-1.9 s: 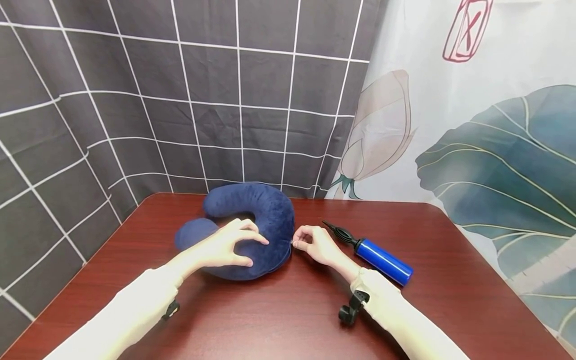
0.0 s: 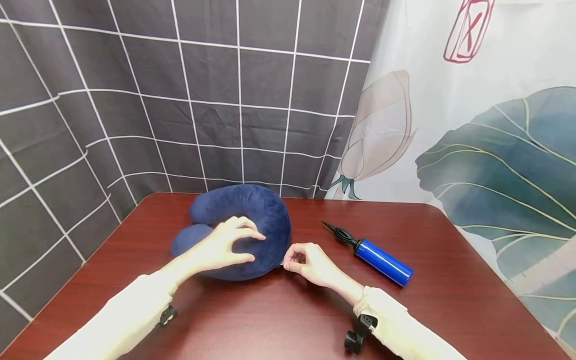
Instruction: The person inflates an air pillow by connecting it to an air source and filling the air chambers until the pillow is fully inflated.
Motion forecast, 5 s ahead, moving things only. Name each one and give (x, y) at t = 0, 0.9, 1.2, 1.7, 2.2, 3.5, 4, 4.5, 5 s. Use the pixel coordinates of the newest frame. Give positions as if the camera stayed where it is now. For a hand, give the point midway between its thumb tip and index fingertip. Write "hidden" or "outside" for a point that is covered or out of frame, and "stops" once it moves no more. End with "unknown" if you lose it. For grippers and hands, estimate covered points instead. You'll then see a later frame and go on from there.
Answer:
left hand: (262, 252) (246, 258) (247, 258) (256, 258) (264, 255) (252, 257) (269, 257) (275, 255) (270, 245)
right hand: (288, 267) (289, 266) (284, 269) (296, 263) (302, 255) (309, 245) (312, 240) (313, 238) (297, 232)

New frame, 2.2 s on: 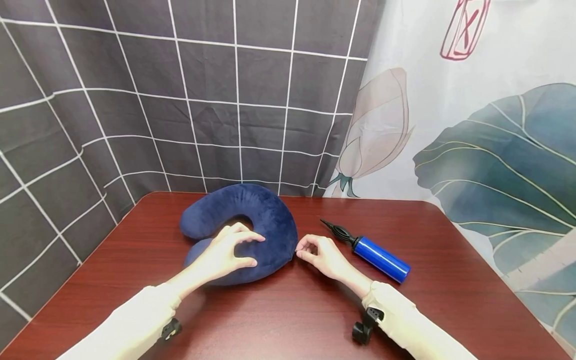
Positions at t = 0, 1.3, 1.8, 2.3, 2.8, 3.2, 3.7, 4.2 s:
left hand: (263, 253) (251, 255) (268, 255) (274, 253) (269, 243) (250, 226) (243, 224) (244, 223)
right hand: (301, 253) (308, 243) (310, 238) (312, 236) (296, 230) (284, 233) (292, 227) (296, 228)

